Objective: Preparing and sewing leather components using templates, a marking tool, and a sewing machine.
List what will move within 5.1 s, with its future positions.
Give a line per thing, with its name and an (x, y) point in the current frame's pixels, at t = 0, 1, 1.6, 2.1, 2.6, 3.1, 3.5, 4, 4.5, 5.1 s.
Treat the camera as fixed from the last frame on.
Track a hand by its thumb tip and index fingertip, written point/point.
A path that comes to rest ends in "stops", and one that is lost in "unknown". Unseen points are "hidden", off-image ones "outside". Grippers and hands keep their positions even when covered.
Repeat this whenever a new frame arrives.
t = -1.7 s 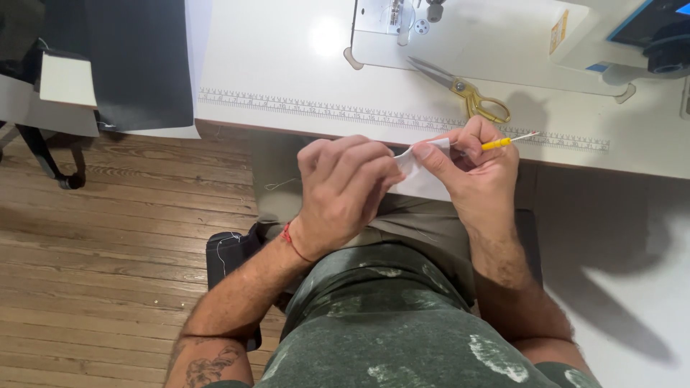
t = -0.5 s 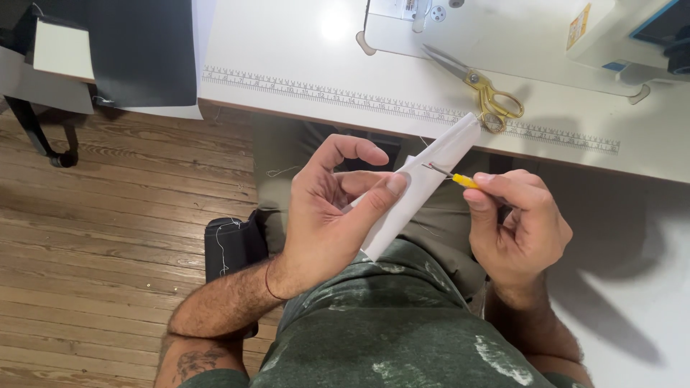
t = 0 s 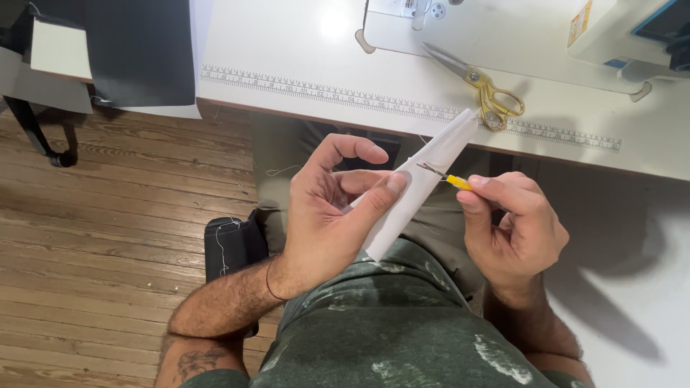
yellow-handled seam ripper: (456, 181) (558, 133) (542, 145) (530, 153) (515, 151) (513, 139) (498, 139) (493, 136) (530, 107) (396, 169)
white fabric panel with two eyelets: (412, 190) (422, 178) (420, 196) (425, 177) (421, 178) (420, 172) (414, 174) (412, 177) (407, 130) (420, 135)
left hand: (401, 180)/(382, 162) (409, 180)/(392, 164) (405, 172)/(412, 158) (331, 132)/(352, 139) (369, 149)/(375, 131) (341, 108)/(347, 120) (382, 140)/(388, 133) (376, 131)/(374, 134) (359, 120)/(363, 126) (379, 140)/(378, 138)
right hand: (466, 193)/(484, 186) (518, 141)/(532, 137) (430, 164)/(441, 186) (477, 147)/(475, 147) (466, 146)/(462, 144) (463, 135)/(467, 139) (449, 134)/(450, 139) (447, 129)/(448, 137) (530, 112)/(515, 91) (401, 169)/(387, 217)

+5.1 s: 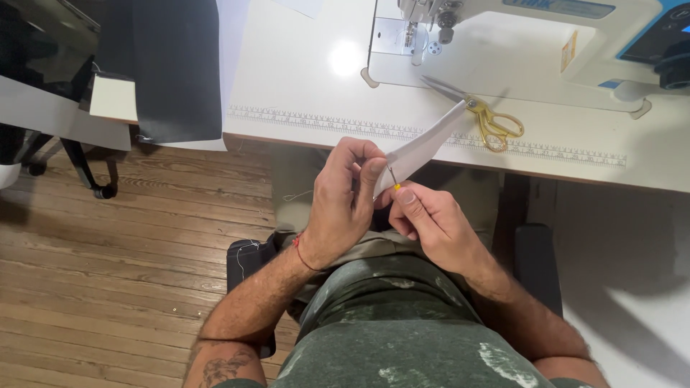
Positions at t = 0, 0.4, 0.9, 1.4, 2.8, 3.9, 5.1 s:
yellow-handled seam ripper: (397, 186) (414, 173) (464, 155) (473, 144) (377, 104) (365, 111) (399, 135)
white fabric panel with two eyelets: (415, 154) (424, 155) (411, 187) (412, 183) (367, 137) (367, 137) (377, 130)
left hand: (378, 160)/(379, 158) (390, 170)/(390, 168) (387, 170)/(390, 174) (398, 171)/(396, 176) (349, 100)/(350, 105) (291, 94)/(282, 57) (368, 92)/(369, 97)
right hand: (401, 186)/(391, 231) (423, 170)/(397, 195) (417, 171)/(458, 183) (426, 160)/(466, 172) (380, 103)/(379, 100) (374, 111)/(374, 105) (401, 135)/(394, 127)

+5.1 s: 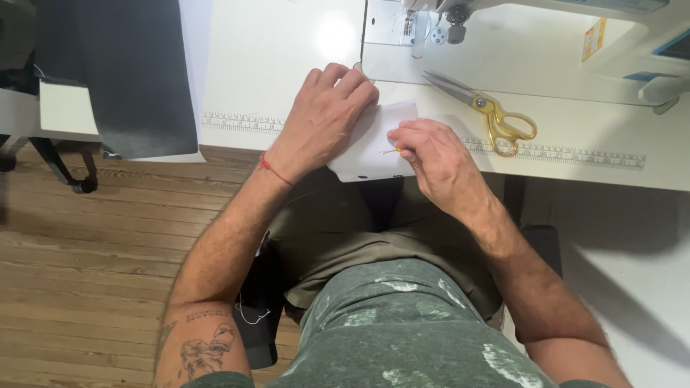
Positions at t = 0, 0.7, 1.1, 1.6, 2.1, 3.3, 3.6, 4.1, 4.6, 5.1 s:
yellow-handled seam ripper: (400, 150) (418, 110) (395, 104) (394, 105) (395, 106) (394, 104) (392, 96) (401, 102) stops
white fabric panel with two eyelets: (375, 143) (395, 138) (382, 122) (375, 119) (375, 121) (375, 122) (374, 122) (376, 114) stops
left hand: (364, 98)/(365, 102) (385, 140)/(386, 124) (394, 148)/(376, 111) (393, 146)/(373, 113) (393, 147)/(374, 112) (394, 146)/(374, 110) (394, 146)/(373, 112) (384, 126)/(369, 107) (370, 85)/(365, 91) (369, 87)/(362, 94)
right hand: (403, 151)/(395, 140) (422, 111)/(421, 99) (398, 104)/(399, 99) (397, 104)/(401, 101) (398, 104)/(402, 101) (397, 102)/(402, 99) (395, 94)/(400, 91) (403, 102)/(409, 99) stops

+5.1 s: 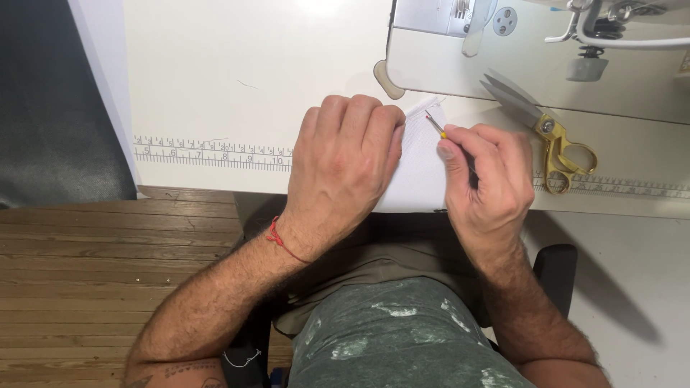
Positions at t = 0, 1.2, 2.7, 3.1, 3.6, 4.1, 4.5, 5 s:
yellow-handled seam ripper: (443, 135) (498, 128) (480, 174) (427, 124) (439, 125) (414, 130) (394, 129) (426, 92)
white fabric panel with two eyelets: (410, 164) (421, 166) (413, 190) (420, 206) (432, 209) (430, 209) (429, 210) (416, 212)
left hand: (401, 117)/(389, 126) (421, 131)/(395, 120) (388, 123)/(373, 122) (355, 133)/(379, 116) (353, 134)/(340, 133) (357, 137)/(347, 132) (343, 131)/(345, 137) (381, 229)/(335, 261)
right hand: (446, 140)/(452, 129) (442, 128)/(469, 99) (470, 176)/(471, 129) (434, 133)/(439, 102) (431, 133)/(429, 116) (403, 131)/(409, 120) (387, 134)/(394, 121) (437, 106)/(438, 89)

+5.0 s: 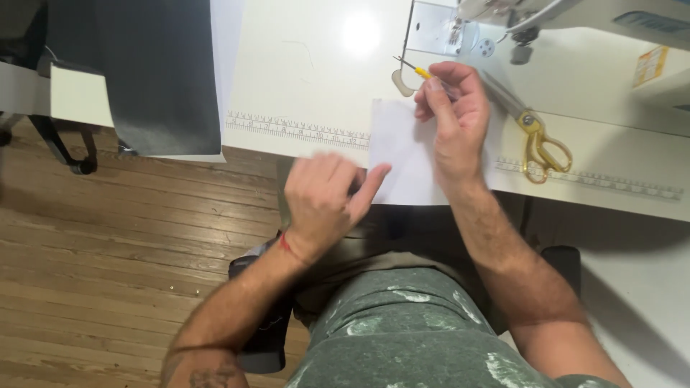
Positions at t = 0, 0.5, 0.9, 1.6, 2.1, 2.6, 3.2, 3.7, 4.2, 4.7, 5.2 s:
yellow-handled seam ripper: (424, 73) (532, 129) (680, 167) outside outside hidden hidden hidden hidden hidden hidden
white fabric panel with two eyelets: (415, 153) (432, 153) (320, 116) (305, 86) stops
white fabric panel with two eyelets: hidden hidden hidden outside outside outside (447, 233) (430, 196) (502, 264) (479, 252) (515, 269)
left hand: (389, 166)/(354, 191) (391, 186)/(381, 183) (276, 69)/(267, 47) outside outside outside (429, 250)/(398, 211) (355, 198)/(330, 175) (432, 284)/(461, 211) (455, 266)/(472, 223) (485, 260)/(505, 242)
right hand: (431, 81)/(432, 72) (542, 135)/(549, 128) outside/(684, 177) outside outside outside (468, 200)/(469, 177) (487, 182)/(489, 164) (481, 238)/(490, 214) (514, 223)/(536, 193) (528, 242)/(555, 228)

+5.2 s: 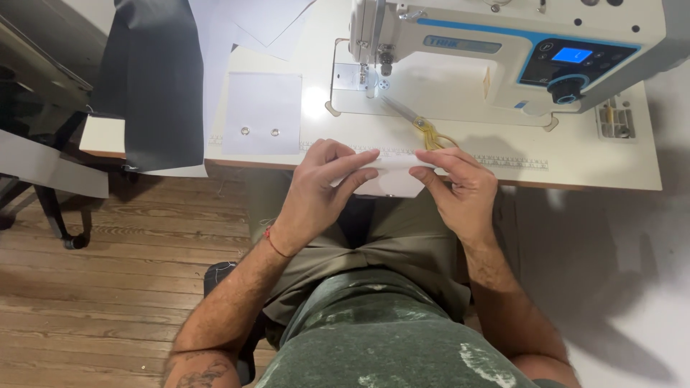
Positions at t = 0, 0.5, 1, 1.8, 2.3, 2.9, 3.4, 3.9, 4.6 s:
white fabric panel with two eyelets: (392, 176) (388, 146) (381, 181) (383, 181) (378, 193) (350, 159) (326, 143) (317, 129) (317, 125)
left hand: (372, 172)/(377, 153) (368, 169)/(365, 160) (441, 240)/(405, 173) (394, 153)/(398, 140) (381, 158)/(389, 152) (352, 122)/(348, 104) (348, 101)/(352, 99) (364, 125)/(357, 112) (369, 122)/(363, 103)
right hand: (407, 169)/(416, 152) (432, 153)/(432, 153) (411, 174)/(409, 166) (424, 178)/(416, 166) (406, 186)/(397, 177) (382, 176)/(376, 173) (362, 151)/(367, 148) (361, 157)/(359, 144) (359, 174)/(360, 148)

